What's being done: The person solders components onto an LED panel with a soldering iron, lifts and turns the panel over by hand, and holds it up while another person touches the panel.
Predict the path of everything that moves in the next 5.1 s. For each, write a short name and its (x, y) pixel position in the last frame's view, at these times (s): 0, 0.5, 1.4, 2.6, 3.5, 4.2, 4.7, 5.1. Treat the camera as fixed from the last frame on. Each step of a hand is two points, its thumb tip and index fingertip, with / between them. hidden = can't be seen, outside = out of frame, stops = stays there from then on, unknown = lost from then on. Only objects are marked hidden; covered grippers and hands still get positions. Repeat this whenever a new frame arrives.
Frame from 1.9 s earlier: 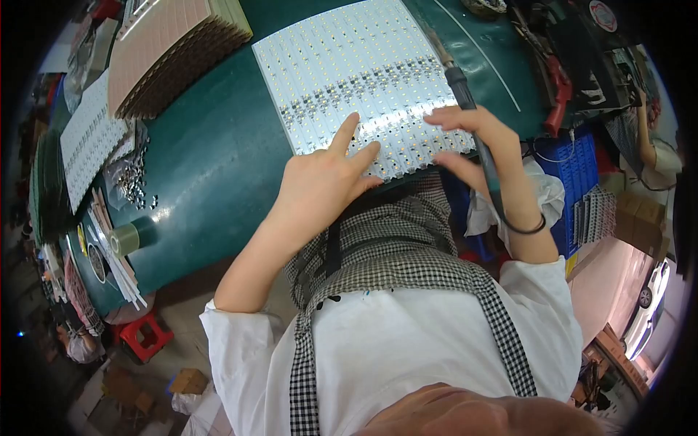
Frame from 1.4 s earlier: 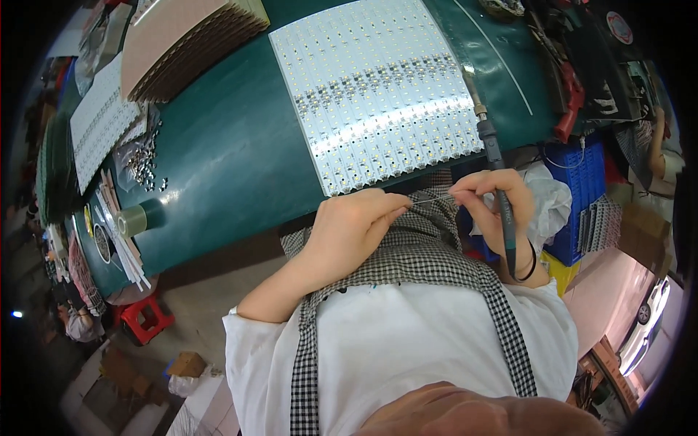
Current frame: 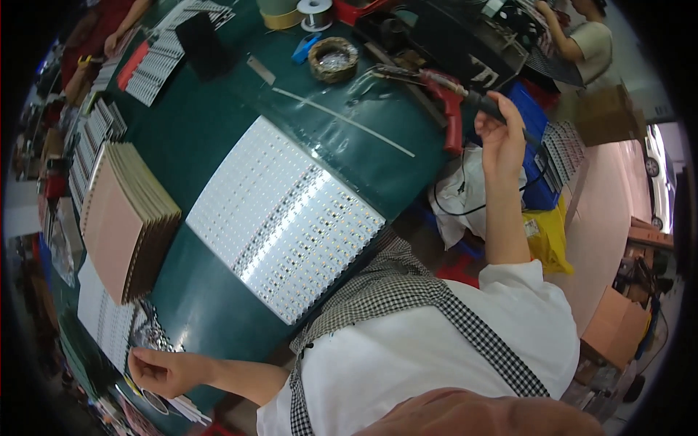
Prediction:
soldering iron: (482, 102) (459, 64) (459, 170) (423, 203) (416, 200) (417, 202) (424, 199) (412, 205)
thin solder wire: hidden hidden (281, 249) (351, 209) (353, 204) (357, 200) (348, 208) (346, 212)
left hand: (133, 351)/(127, 351) (143, 350)/(137, 350) (280, 252)/(278, 251) (349, 223)/(349, 216) (351, 225)/(350, 216) (357, 221)/(353, 215) (345, 223)/(342, 224) (344, 228)/(342, 227)
right hand: (506, 103)/(489, 92) (454, 54)/(449, 51) (468, 199)/(462, 190) (424, 199)/(419, 194) (419, 198)/(414, 192) (418, 200)/(412, 194) (424, 193)/(418, 189) (413, 201)/(408, 197)

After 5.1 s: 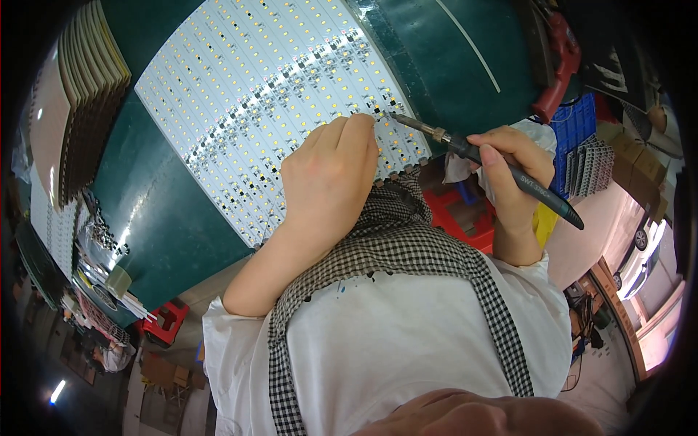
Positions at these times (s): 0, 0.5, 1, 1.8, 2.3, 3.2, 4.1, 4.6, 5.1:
soldering iron: (476, 154) (472, 153) (476, 150) (468, 160) (462, 158) (451, 165) (453, 165) (476, 129) (536, 67)
thin solder wire: (378, 118) (381, 116) (378, 115) (361, 125) (367, 121) (352, 130) hidden hidden hidden
left hand: (366, 138)/(365, 138) (369, 138)/(368, 133) (361, 140)/(361, 134) (351, 141)/(350, 133) (357, 141)/(354, 141) (344, 147)/(340, 144) (228, 212)/(223, 206) outside unknown
right hand: (481, 150)/(475, 139) (476, 150)/(470, 139) (480, 145)/(474, 134) (472, 156)/(468, 143) (464, 154)/(459, 142) (455, 160)/(449, 149) (455, 162)/(451, 149) (479, 131)/(476, 114) (527, 57)/(532, 38)

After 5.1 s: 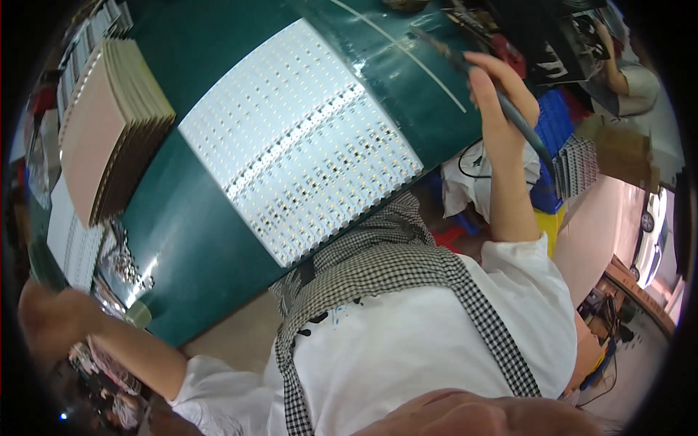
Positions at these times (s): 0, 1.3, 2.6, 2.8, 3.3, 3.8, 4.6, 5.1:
soldering iron: (480, 78) (424, 181) (426, 186) (424, 186) (428, 188) (412, 192) (415, 193) (403, 200)
thin solder wire: hidden (345, 173) (348, 170) (350, 167) (353, 169) (340, 176) (338, 176) (331, 183)
left hand: (32, 285)/(26, 289) (338, 186)/(336, 181) (342, 182)/(339, 178) (344, 179)/(341, 177) (343, 186)/(340, 184) (332, 190)/(329, 185) (334, 186)/(329, 186) (325, 197)/(321, 193)
right hand: (471, 73)/(472, 58) (431, 177)/(424, 171) (434, 181)/(427, 174) (431, 180)/(425, 171) (432, 183)/(426, 174) (416, 189)/(412, 182) (417, 192)/(411, 183) (409, 197)/(402, 188)

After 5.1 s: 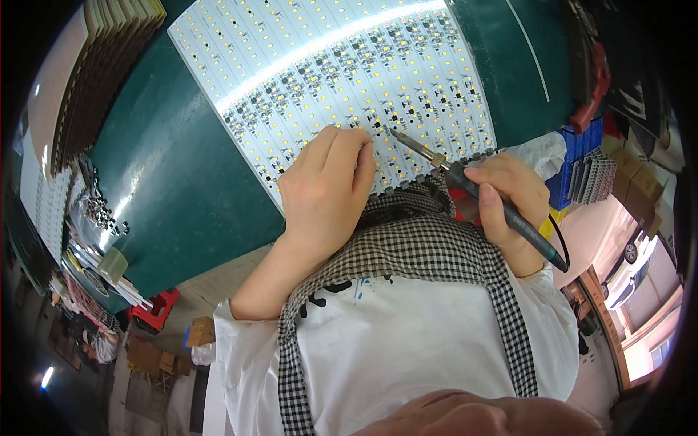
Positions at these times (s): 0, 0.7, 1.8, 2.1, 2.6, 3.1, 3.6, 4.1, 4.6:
soldering iron: (471, 185) (466, 183) (483, 175) (581, 70) (542, 119) (488, 192) (485, 198) (471, 192) (463, 185)
thin solder wire: (375, 135) (383, 133) (378, 129) (370, 138) (357, 152) (358, 150) (358, 147) (360, 143) (363, 140)
left hand: (363, 151)/(361, 146) (369, 149)/(370, 146) (372, 145)/(368, 143) (356, 160)/(354, 157) (345, 162)/(345, 160) (346, 164)/(346, 160) (348, 160)/(347, 155) (348, 156)/(347, 151) (353, 157)/(351, 150)
right hand: (478, 184)/(473, 171) (471, 181)/(467, 169) (483, 173)/(480, 162) (575, 63)/(584, 53) (543, 126)/(555, 106) (505, 201)/(499, 180) (504, 197)/(493, 185) (481, 187)/(474, 177) (472, 179)/(467, 169)

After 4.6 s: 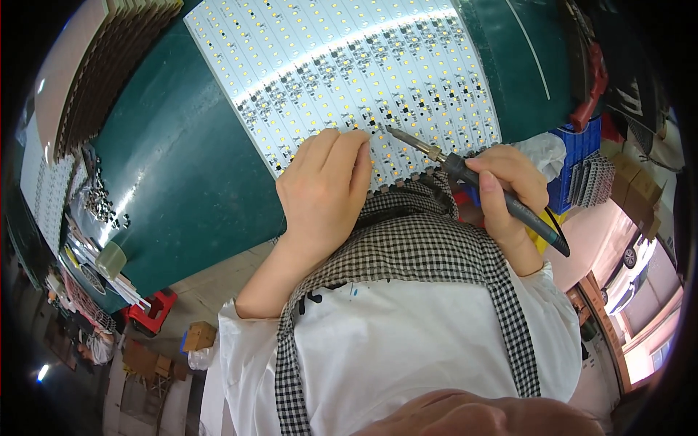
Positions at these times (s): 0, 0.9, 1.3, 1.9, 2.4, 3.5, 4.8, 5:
soldering iron: (471, 178) (464, 178) (468, 181) (453, 183) (453, 188) (452, 189) (429, 201) (421, 201)
thin solder wire: (373, 134) (377, 129) (364, 135) (360, 136) (355, 136) (351, 143) (329, 150) (334, 149)
left hand: (363, 150)/(361, 144) (366, 141)/(368, 136) (356, 149)/(357, 142) (354, 150)/(351, 144) (354, 150)/(350, 147) (346, 155)/(343, 151) (324, 162)/(320, 158) (327, 161)/(323, 157)
right hand: (480, 171)/(475, 161) (467, 179)/(465, 165) (470, 183)/(471, 167) (456, 184)/(454, 169) (457, 187)/(457, 174) (458, 187)/(457, 177) (437, 196)/(434, 185) (428, 196)/(425, 185)

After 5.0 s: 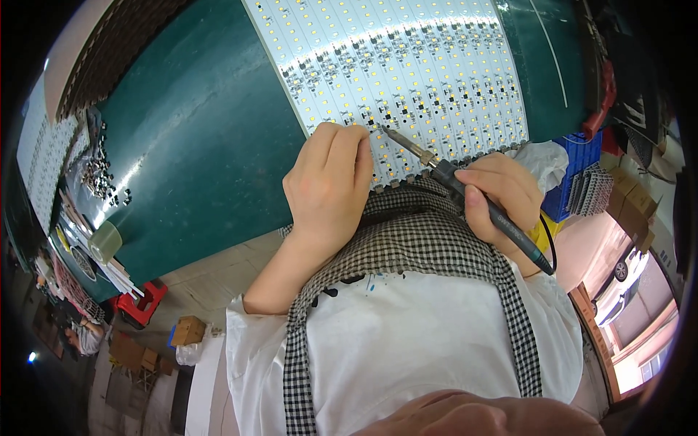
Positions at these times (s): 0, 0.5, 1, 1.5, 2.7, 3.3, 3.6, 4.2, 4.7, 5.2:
soldering iron: (460, 186) (459, 183) (595, 48) (461, 179) (446, 184) (445, 189) (451, 183) (455, 185) (432, 189) (431, 189)
thin solder wire: (372, 131) (377, 126) (304, 159) (349, 136) hidden (359, 128) (350, 134) (342, 141) (341, 140) (348, 134)
left hand: (362, 143)/(362, 138) (363, 136)/(365, 132) (296, 165)/(294, 160) (338, 152)/(337, 149) unknown
right hand: (466, 182)/(466, 171) (466, 179)/(466, 169) (582, 35)/(595, 29) (474, 189)/(479, 172) (457, 187)/(457, 174) (454, 192)/(454, 177) (461, 188)/(461, 174) (463, 192)/(462, 177) (446, 192)/(442, 178) (443, 193)/(439, 178)

